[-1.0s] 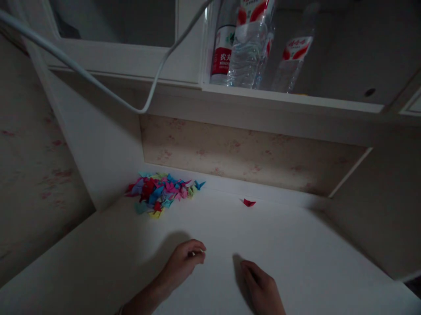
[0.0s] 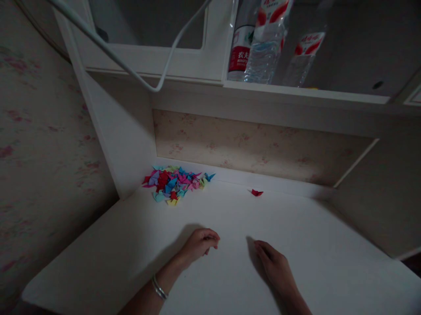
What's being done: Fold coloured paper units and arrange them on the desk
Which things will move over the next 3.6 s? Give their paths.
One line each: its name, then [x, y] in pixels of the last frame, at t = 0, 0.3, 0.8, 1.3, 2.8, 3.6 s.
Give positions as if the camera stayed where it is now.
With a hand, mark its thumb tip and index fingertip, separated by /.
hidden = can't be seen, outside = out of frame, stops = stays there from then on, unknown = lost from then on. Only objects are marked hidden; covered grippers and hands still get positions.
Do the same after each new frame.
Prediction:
left hand: [216, 244]/[220, 242] [215, 243]/[219, 241] [215, 240]/[218, 239] [216, 240]/[218, 239] [212, 236]/[216, 236] [213, 236]/[216, 236]
right hand: [256, 246]/[253, 244] [257, 245]/[253, 244] [257, 246]/[253, 243] [257, 245]/[253, 243] [253, 194]/[253, 192] [254, 199]/[254, 196]

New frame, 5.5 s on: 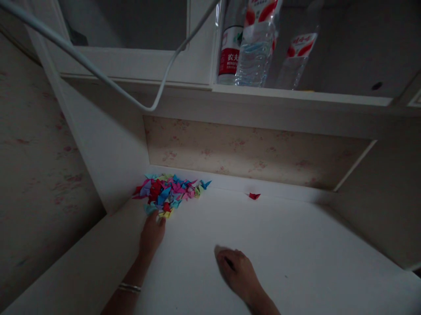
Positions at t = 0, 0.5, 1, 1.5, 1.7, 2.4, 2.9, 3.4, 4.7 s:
yellow paper crane: hidden [170, 225] [217, 251] [219, 251] [218, 248] stops
right hand: [222, 257]/[216, 263] [220, 256]/[216, 265] [227, 247]/[221, 243] [227, 250]/[224, 249] [226, 253]/[223, 251] [226, 252]/[227, 261] stops

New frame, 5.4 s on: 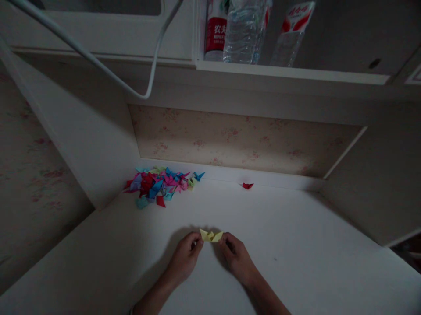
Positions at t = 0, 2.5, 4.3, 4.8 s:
yellow paper crane: [211, 236] [256, 187] stops
right hand: [220, 240]/[222, 249] [256, 204]/[254, 203] [237, 246]/[232, 249] [240, 244]/[235, 248]

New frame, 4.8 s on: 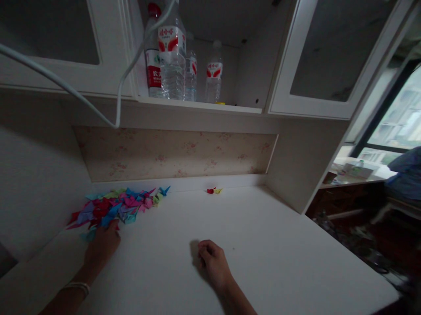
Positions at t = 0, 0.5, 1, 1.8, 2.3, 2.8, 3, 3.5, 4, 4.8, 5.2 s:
red paper crane: [114, 223] [113, 223] [101, 236] [167, 248] [179, 258] [180, 258] [179, 258] [182, 256] [180, 258] [197, 208] [225, 193]
right hand: [200, 243]/[197, 249] [200, 243]/[198, 248] [200, 244]/[198, 247] [193, 250]/[191, 255] [185, 258]/[179, 261] [188, 257]/[185, 265] [189, 257]/[184, 263] [190, 256]/[186, 262] [188, 258]/[183, 263] [207, 223]/[201, 227] [204, 225]/[199, 233]

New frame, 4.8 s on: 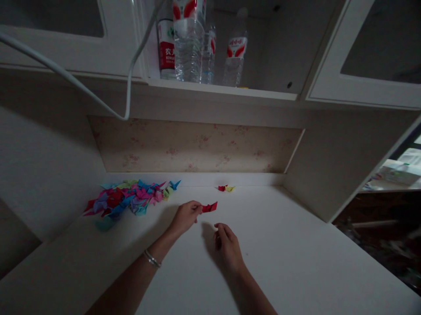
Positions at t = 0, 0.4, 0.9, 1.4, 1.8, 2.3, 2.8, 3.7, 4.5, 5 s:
red paper crane: [209, 207] [239, 194] [240, 189] stops
left hand: [202, 208]/[204, 210] [235, 191]/[235, 195] [238, 189]/[235, 187] [237, 188]/[234, 186] [236, 187]/[234, 187] [203, 219]/[203, 223] [172, 243]/[159, 256] stops
right hand: [219, 225]/[213, 229] [216, 227]/[210, 235] [212, 233]/[208, 238] [211, 233]/[208, 240] [212, 234]/[208, 240] [210, 234]/[206, 241] [210, 234]/[207, 241] [207, 238]/[205, 243] stops

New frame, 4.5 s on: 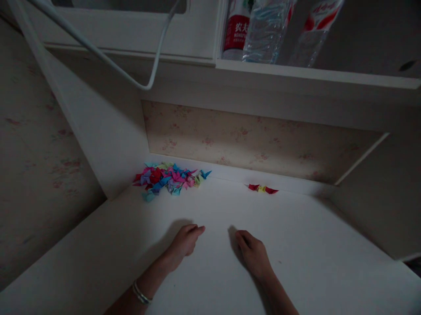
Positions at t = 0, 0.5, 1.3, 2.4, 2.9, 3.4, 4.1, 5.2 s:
light blue paper crane: [175, 189] [175, 189] [175, 189] [189, 196] [213, 234] [214, 235] [213, 240] [252, 192]
left hand: [206, 227]/[194, 235] [205, 227]/[195, 235] [205, 228]/[195, 236] [201, 220]/[198, 228] [208, 232]/[208, 235] [208, 229]/[207, 236] [209, 230]/[209, 236] [206, 228]/[206, 234]
right hand: [237, 233]/[234, 236] [237, 234]/[234, 236] [228, 230]/[224, 232] [194, 200]/[189, 198] [218, 236]/[215, 231] [217, 235]/[215, 243] [218, 235]/[217, 248] [255, 190]/[253, 194]

